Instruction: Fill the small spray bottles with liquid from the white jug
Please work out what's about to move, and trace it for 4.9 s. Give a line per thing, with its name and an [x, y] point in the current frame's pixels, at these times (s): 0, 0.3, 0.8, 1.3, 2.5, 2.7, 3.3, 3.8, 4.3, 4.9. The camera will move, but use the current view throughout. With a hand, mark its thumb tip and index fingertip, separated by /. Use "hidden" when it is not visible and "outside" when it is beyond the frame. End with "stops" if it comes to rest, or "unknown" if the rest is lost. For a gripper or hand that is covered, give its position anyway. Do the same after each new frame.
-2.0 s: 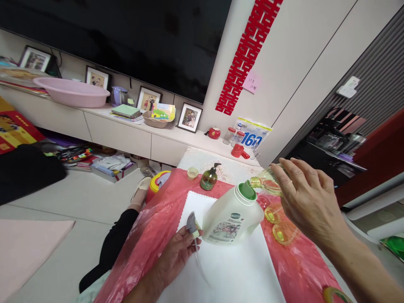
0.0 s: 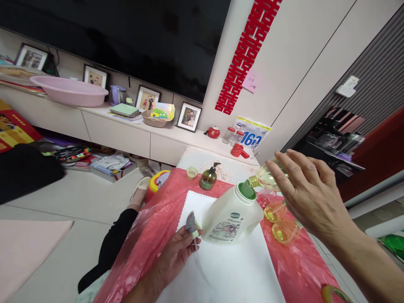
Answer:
smooth clear yellow spray bottle: [266, 177] [266, 176] [265, 175] [284, 183] [220, 282] [216, 283] [216, 285] [215, 287] [212, 291] [207, 296]
grey trigger spray head with tube: [191, 223] [192, 223] [191, 224] [193, 223] [181, 224] [189, 233] [193, 236] [196, 238] [198, 235] [200, 235]
left hand: [195, 233]/[196, 227] [196, 233]/[196, 226] [195, 233]/[195, 227] [195, 235]/[196, 228] [190, 241]/[189, 228] [198, 254]/[196, 241] [201, 259]/[201, 244] [203, 263]/[204, 247] [201, 258]/[206, 244] [200, 257]/[206, 246]
right hand: [284, 179]/[270, 163] [284, 178]/[269, 163] [283, 175]/[268, 163] [283, 192]/[286, 168] [218, 297]/[221, 253] [210, 298]/[219, 253] [209, 299]/[220, 257] [207, 301]/[221, 256] [210, 302]/[220, 261] [222, 291]/[207, 268]

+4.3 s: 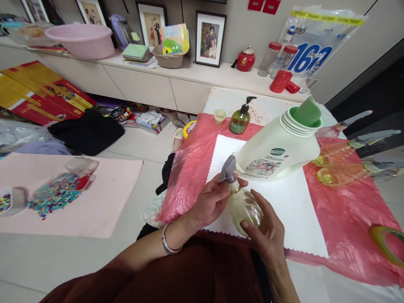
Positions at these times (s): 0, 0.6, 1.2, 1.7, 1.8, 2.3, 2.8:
smooth clear yellow spray bottle: [244, 210] [240, 213] [235, 202] [233, 198] [235, 203] [238, 205] [235, 203]
grey trigger spray head with tube: [229, 169] [231, 169] [220, 159] [217, 157] [221, 159] [221, 159] [217, 159]
left hand: [233, 187]/[237, 177] [232, 187]/[238, 179] [222, 172]/[227, 169] [221, 172]/[219, 181] [225, 177]/[223, 184] [226, 177]/[222, 186] [222, 177]/[225, 172]
right hand: [242, 217]/[253, 192] [254, 213]/[239, 195] [251, 212]/[254, 187] [253, 206]/[249, 187] [252, 198]/[233, 192] [264, 205]/[227, 206] [256, 201]/[227, 196]

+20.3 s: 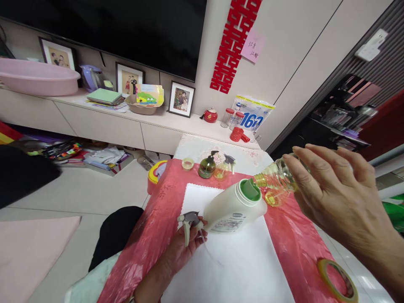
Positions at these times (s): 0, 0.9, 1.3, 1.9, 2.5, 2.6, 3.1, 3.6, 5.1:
ribbed clear yellow spray bottle: [281, 175] [286, 171] [302, 201] [246, 268] [239, 267] [239, 267] [238, 270] [232, 272] [220, 285]
grey trigger spray head with tube: [190, 220] [190, 220] [190, 218] [174, 216] [175, 218] [170, 216] [171, 219] [186, 230] [199, 237]
left hand: [198, 227]/[200, 219] [198, 227]/[200, 220] [199, 227]/[200, 220] [189, 224]/[186, 213] [192, 229]/[189, 215] [187, 226]/[185, 213] [188, 230]/[186, 215] [200, 239]/[199, 225] [210, 249]/[214, 237]
right hand: [298, 175]/[288, 160] [295, 170]/[281, 160] [292, 214]/[296, 180] [253, 277]/[250, 248] [241, 277]/[242, 247] [241, 278]/[242, 248] [239, 280]/[241, 249] [230, 281]/[236, 246] [228, 286]/[220, 257]

